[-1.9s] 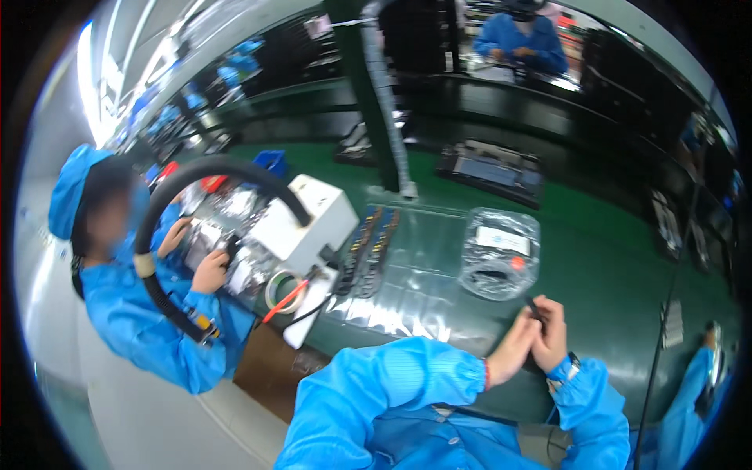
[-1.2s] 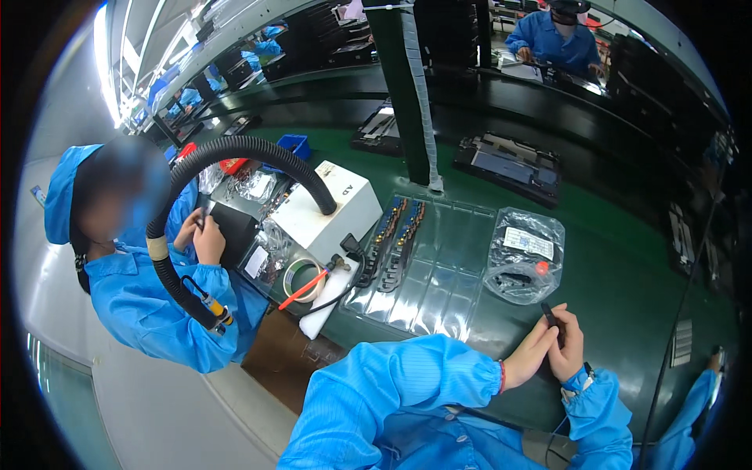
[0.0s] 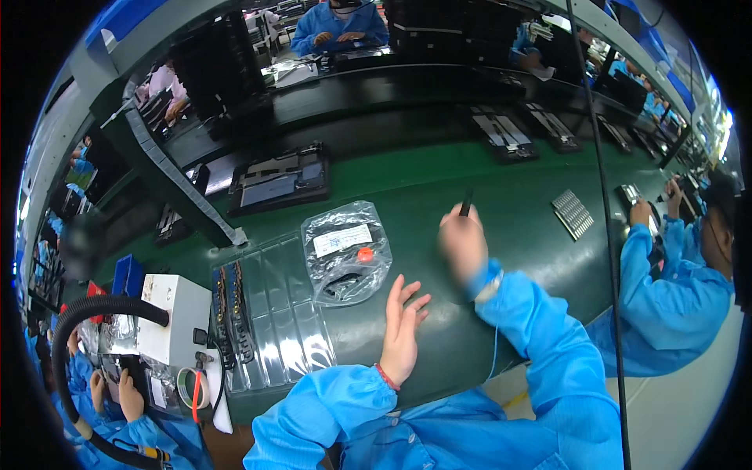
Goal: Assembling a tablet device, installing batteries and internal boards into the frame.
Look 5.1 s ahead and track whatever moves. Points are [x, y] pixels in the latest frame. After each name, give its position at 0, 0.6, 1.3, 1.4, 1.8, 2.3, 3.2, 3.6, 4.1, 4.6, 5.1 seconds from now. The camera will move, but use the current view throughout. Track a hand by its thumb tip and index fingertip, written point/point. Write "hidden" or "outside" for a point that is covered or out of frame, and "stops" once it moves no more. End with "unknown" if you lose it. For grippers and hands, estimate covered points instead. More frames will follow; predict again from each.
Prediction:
black tweezers: [466, 204] hidden hidden hidden [521, 262] [517, 310] [478, 279] [386, 257] stops
tablet frame with screen: [503, 130] [485, 120] [475, 194] [475, 233] [448, 306] [426, 330] [406, 335] stops
black carrier tray: [503, 135] [485, 124] [476, 200] [475, 239] [449, 310] [426, 334] [407, 337] stops
left hand: [406, 303]/[397, 277] [421, 322]/[406, 285] [432, 348]/[437, 318] [439, 377]/[448, 352] [426, 400]/[419, 385] [399, 406]/[365, 379] [320, 318]/[326, 307] [329, 281]/[336, 264] [331, 280]/[335, 258] [337, 281]/[337, 265] unknown
right hand: [446, 217]/[447, 208] [495, 134]/[499, 147] [482, 231]/[488, 245] [483, 282]/[483, 297] [496, 262]/[486, 258] [508, 315]/[509, 292] [440, 283]/[437, 295] [366, 269]/[357, 256] stops

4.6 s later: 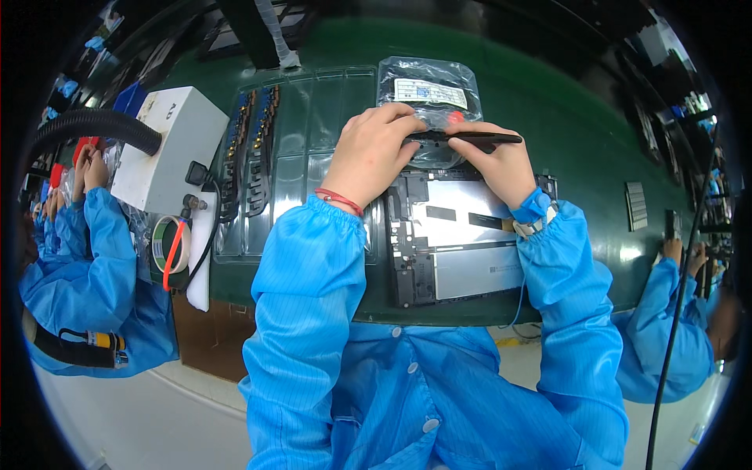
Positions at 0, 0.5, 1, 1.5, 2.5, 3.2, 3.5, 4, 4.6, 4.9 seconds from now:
black tweezers: [482, 137] [473, 136] [480, 136] [472, 141] [174, 317] [590, 231] [530, 166] [524, 174] [531, 179] [534, 179]
thin black strip part: [427, 136] [424, 134] [425, 135] [421, 135] hidden [494, 198] [482, 172] stops
right hand: [453, 142]/[449, 130] [449, 141]/[444, 127] [453, 142]/[448, 128] [450, 150]/[443, 137] [156, 330]/[159, 333] [536, 232]/[529, 215] [506, 169]/[499, 159] [503, 180]/[495, 166] stops

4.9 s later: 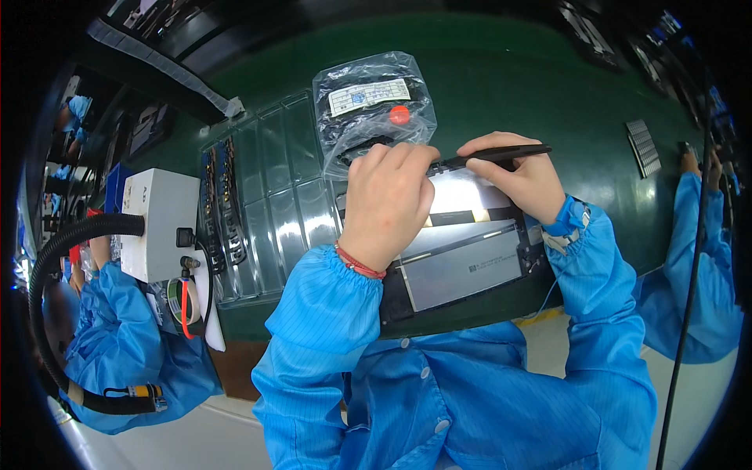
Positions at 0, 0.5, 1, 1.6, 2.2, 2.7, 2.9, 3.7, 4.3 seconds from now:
black tweezers: [503, 153] [508, 151] [498, 154] [503, 150] [569, 163] [578, 166] [578, 169] [619, 189] [481, 275]
black hooked flex cable: hidden hidden hidden hidden hidden hidden [232, 205] [203, 227] [415, 312]
left hand: [415, 173]/[430, 156] [422, 180]/[436, 166] [417, 176]/[428, 165] [417, 173]/[428, 162] [429, 309]/[441, 289] [216, 193]/[216, 190] [226, 189]/[222, 183] [191, 206]/[183, 193] [397, 353]/[419, 352]
right hand: [472, 165]/[462, 152] [474, 162]/[466, 149] [472, 166]/[461, 152] [473, 160]/[465, 150] [565, 170]/[560, 167] [568, 163]/[564, 160] [569, 166]/[565, 162] [605, 178]/[598, 170] [422, 303]/[403, 284]

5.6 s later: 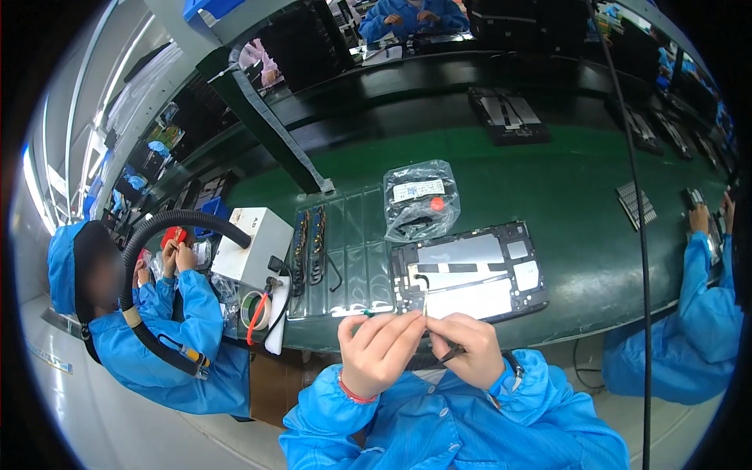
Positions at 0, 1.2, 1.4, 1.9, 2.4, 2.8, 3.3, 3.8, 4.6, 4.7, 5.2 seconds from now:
black tweezers: [449, 355] [413, 367] [410, 373] [406, 378] [416, 384] [428, 370] [433, 378] [453, 369] [528, 334] [548, 319] [477, 242]
black hooked flex cable: [423, 296] [388, 315] [386, 323] [372, 339] [369, 357] [393, 353] [387, 356] [400, 355] [481, 326] [504, 301] [457, 236]
left hand: [412, 334]/[419, 317] [383, 345]/[385, 335] [381, 347]/[381, 341] [296, 382]/[294, 384] [332, 365]/[327, 342] [373, 358]/[374, 342] [382, 353]/[376, 348] [343, 332]/[341, 327] [365, 315]/[369, 309] [360, 325]/[364, 316] [441, 234]/[450, 207]
right hand: [433, 338]/[426, 319] [401, 353]/[393, 335] [399, 357]/[390, 339] [400, 371]/[385, 354] [397, 383]/[385, 366] [399, 369]/[393, 347] [396, 365]/[393, 354] [419, 357]/[417, 350] [492, 322]/[492, 316] [512, 304]/[511, 300] [476, 234]/[468, 228]

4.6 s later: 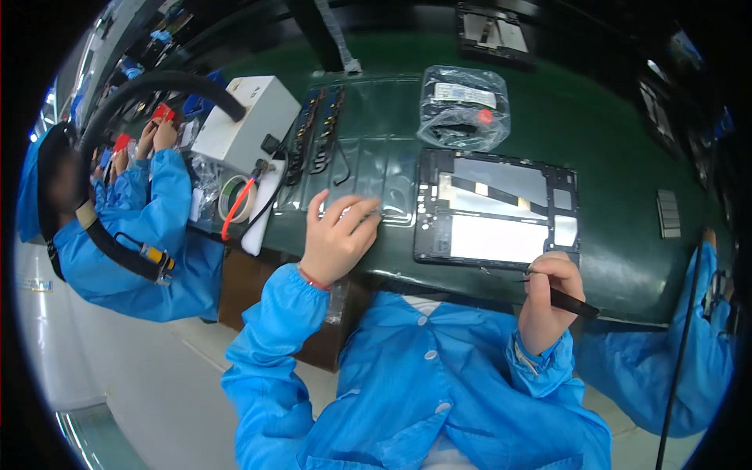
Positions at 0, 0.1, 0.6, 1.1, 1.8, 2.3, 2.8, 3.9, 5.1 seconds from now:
black tweezers: [566, 302] [591, 294] [520, 174] [508, 195] [601, 201] [589, 189] [579, 188] [509, 198] hidden
tablet frame with screen: [498, 210] [498, 210] [498, 210] [498, 210] [498, 210] [498, 210] [498, 210] [497, 230] [610, 262]
black hooked flex cable: [517, 275] [549, 255] [500, 160] [502, 163] [539, 175] [536, 171] [543, 173] hidden hidden
left hand: [367, 224]/[374, 218] [359, 235]/[367, 225] [483, 152]/[501, 126] [485, 161]/[506, 123] [473, 178]/[508, 162] [477, 178]/[502, 168] [503, 180]/[506, 186] [474, 287]/[492, 288] [555, 304]/[600, 296]
right hand: [529, 274]/[533, 268] [557, 261]/[559, 256] [520, 166]/[515, 155] [518, 183]/[510, 166] [576, 192]/[578, 183] [572, 185]/[572, 175] [572, 189]/[573, 172] [521, 197]/[508, 178] [595, 142]/[595, 104]

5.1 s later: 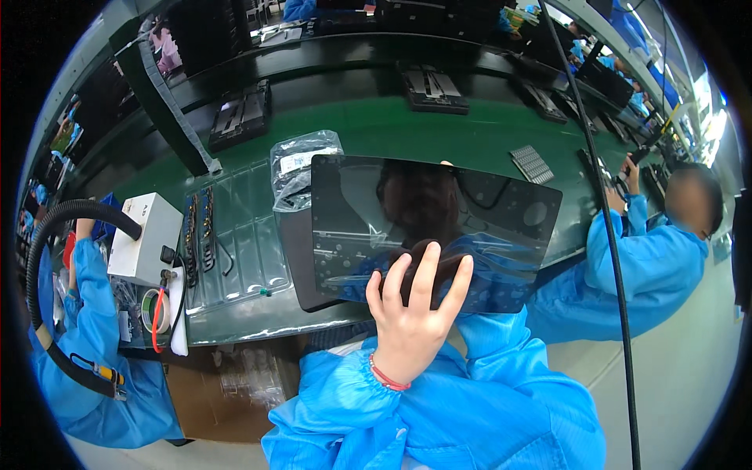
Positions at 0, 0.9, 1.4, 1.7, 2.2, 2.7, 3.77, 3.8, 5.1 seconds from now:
black tweezers: hidden [381, 219] [508, 232] [477, 200] [422, 150] [370, 111] [338, 204] stops
tablet frame with screen: [432, 233] [343, 247] [370, 236] [324, 88] [296, 101] [257, 90] stops
black carrier tray: [353, 253] [353, 253] [391, 245] [332, 97] [298, 107] [256, 94] stops
left hand: [434, 292]/[465, 264] [345, 335]/[341, 315] [340, 316]/[320, 294] [295, 294]/[285, 275] [316, 307]/[312, 291] [306, 298]/[309, 281] [319, 194]/[334, 182] [318, 194]/[333, 182] [323, 192]/[345, 182]
right hand: [403, 148]/[395, 118] [392, 215]/[370, 186] [483, 242]/[481, 217] [399, 95]/[397, 95] [340, 94]/[349, 98] [351, 126]/[349, 120] [355, 214]/[350, 206] [355, 214]/[351, 207] [363, 199]/[366, 219]

